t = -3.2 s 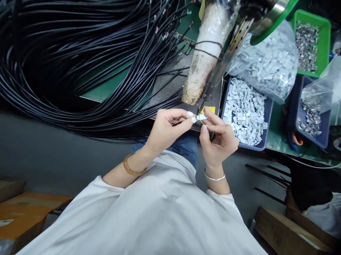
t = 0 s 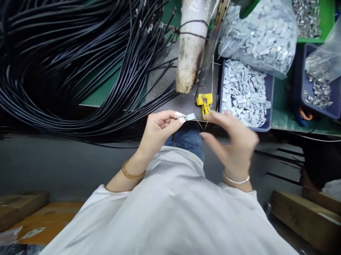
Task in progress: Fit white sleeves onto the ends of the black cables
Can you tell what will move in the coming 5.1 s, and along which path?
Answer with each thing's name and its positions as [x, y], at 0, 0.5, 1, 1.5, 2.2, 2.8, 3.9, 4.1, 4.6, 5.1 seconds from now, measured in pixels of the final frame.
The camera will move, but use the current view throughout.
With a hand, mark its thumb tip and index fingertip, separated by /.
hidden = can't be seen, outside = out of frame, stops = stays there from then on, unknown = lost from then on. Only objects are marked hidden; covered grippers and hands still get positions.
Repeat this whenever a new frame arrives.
black cable: [172, 119] [179, 115] [178, 106] [177, 108] [177, 108] [115, 155] [127, 146] [127, 147] hidden hidden
small white sleeve: [191, 117] [200, 110] [201, 100] [198, 103] [199, 101] [192, 150] [164, 132] [166, 131] hidden hidden
small white sleeve: hidden hidden hidden hidden hidden hidden hidden [235, 103] [215, 111] [201, 111]
left hand: [189, 121]/[184, 119] [195, 113]/[195, 115] [193, 105]/[195, 104] [190, 106]/[193, 108] [191, 105]/[193, 107] [182, 149]/[184, 155] [156, 136]/[159, 137] [156, 136]/[162, 138] [199, 116]/[197, 119] [202, 120]/[199, 124]

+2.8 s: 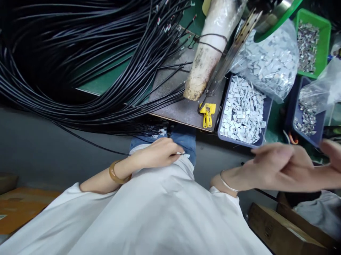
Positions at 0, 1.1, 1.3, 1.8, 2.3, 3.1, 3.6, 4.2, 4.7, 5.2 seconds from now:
black cable: [107, 149] [120, 140] [119, 141] hidden hidden hidden hidden hidden hidden hidden
small white sleeve: [186, 155] [160, 132] [163, 131] hidden hidden hidden hidden hidden hidden hidden
black cable: hidden hidden hidden [186, 124] [186, 126] [184, 129] [183, 123] [181, 122] [181, 114] [182, 111]
small white sleeve: hidden hidden [235, 117] [218, 123] [204, 121] [202, 120] [208, 120] [204, 121] [203, 112] [206, 108]
left hand: [178, 153]/[178, 158] [152, 135]/[154, 136] [152, 135]/[157, 137] [202, 125]/[199, 127] [204, 130]/[201, 132] [200, 129]/[196, 133] [202, 126]/[197, 131] [196, 125]/[193, 128] [201, 113]/[195, 120] [195, 109]/[196, 116]
right hand: [274, 140]/[294, 130] [237, 120]/[237, 121] [237, 121]/[237, 122] [221, 129]/[221, 130] [205, 127]/[204, 127] [203, 130]/[202, 133] [212, 130]/[213, 130] [208, 130]/[210, 128] [202, 124]/[201, 126] [200, 123]/[199, 124]

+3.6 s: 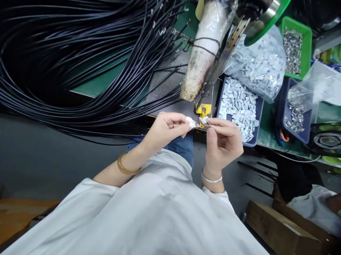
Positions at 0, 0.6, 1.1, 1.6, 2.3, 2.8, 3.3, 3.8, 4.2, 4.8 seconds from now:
black cable: [180, 124] [178, 122] [178, 115] [178, 112] [178, 118] [179, 113] [178, 115] [179, 122] [178, 118] [178, 114]
small white sleeve: [204, 120] [200, 121] [199, 113] [201, 109] [199, 115] [201, 109] [199, 113] [195, 123] [196, 117] [199, 112]
left hand: [198, 126]/[193, 131] [192, 126]/[190, 128] [197, 114]/[192, 120] [191, 109]/[192, 117] [193, 118]/[194, 122] [192, 112]/[196, 116] [189, 116]/[193, 120] [192, 124]/[190, 128] [190, 120]/[188, 126] [192, 115]/[196, 116]
right hand: [208, 130]/[209, 129] [204, 130]/[206, 128] [198, 125]/[198, 126] [196, 123]/[196, 124] [199, 123]/[199, 123] [198, 121]/[198, 119] [196, 122]/[197, 122] [201, 126]/[201, 128] [199, 122]/[199, 122] [198, 121]/[198, 119]

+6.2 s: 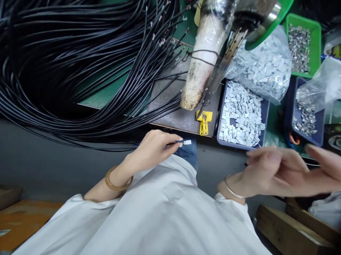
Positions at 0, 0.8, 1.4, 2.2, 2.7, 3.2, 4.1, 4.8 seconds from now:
black cable: hidden [132, 75] [119, 87] [171, 156] [112, 157] [175, 134] [185, 137] [182, 131]
small white sleeve: hidden hidden [253, 129] [243, 132] [239, 133] [217, 133] [200, 129] [201, 134]
left hand: [180, 143]/[182, 145] [146, 102]/[145, 100] [148, 108]/[150, 108] [181, 148]/[186, 150] [170, 159]/[165, 161] [184, 134]/[185, 137] [210, 146]/[197, 147] [198, 136]/[196, 134]

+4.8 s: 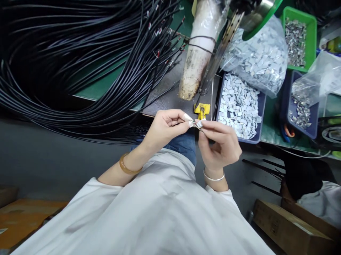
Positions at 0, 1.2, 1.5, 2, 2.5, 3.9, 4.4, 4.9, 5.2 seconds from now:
black cable: [180, 122] [178, 112] [178, 112] [178, 112] [178, 136] hidden hidden hidden hidden
small white sleeve: [199, 123] [199, 110] [199, 109] [199, 109] [197, 138] hidden hidden hidden hidden
left hand: [196, 126]/[193, 124] [191, 112]/[192, 115] [192, 112]/[193, 116] [191, 112]/[193, 118] [189, 132]/[191, 132] [203, 128]/[194, 129] [204, 133]/[193, 135] [196, 123]/[191, 125] [201, 130]/[193, 129]
right hand: [201, 131]/[202, 131] [199, 121]/[199, 122] [198, 119]/[198, 120] [197, 118]/[198, 119] [240, 128]/[259, 113] [198, 122]/[197, 122] [200, 125]/[198, 125] [201, 123]/[199, 120] [197, 124]/[196, 123]

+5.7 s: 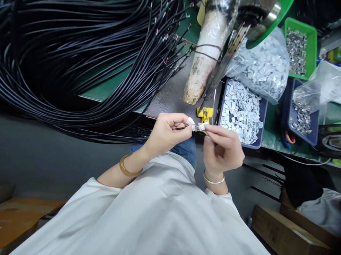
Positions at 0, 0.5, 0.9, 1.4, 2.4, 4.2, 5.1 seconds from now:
black cable: [181, 127] [180, 118] [181, 114] [180, 117] [181, 118] hidden hidden
small white sleeve: [202, 126] [200, 117] [203, 111] [202, 114] [201, 116] hidden hidden
left hand: [194, 128]/[193, 132] [196, 119]/[193, 124] [194, 112]/[195, 119] [195, 117]/[196, 121] [194, 118]/[194, 123] unknown
right hand: [206, 135]/[206, 132] [198, 128]/[200, 128] [201, 122]/[200, 120] [201, 122]/[202, 120] [199, 123]/[202, 123] unknown

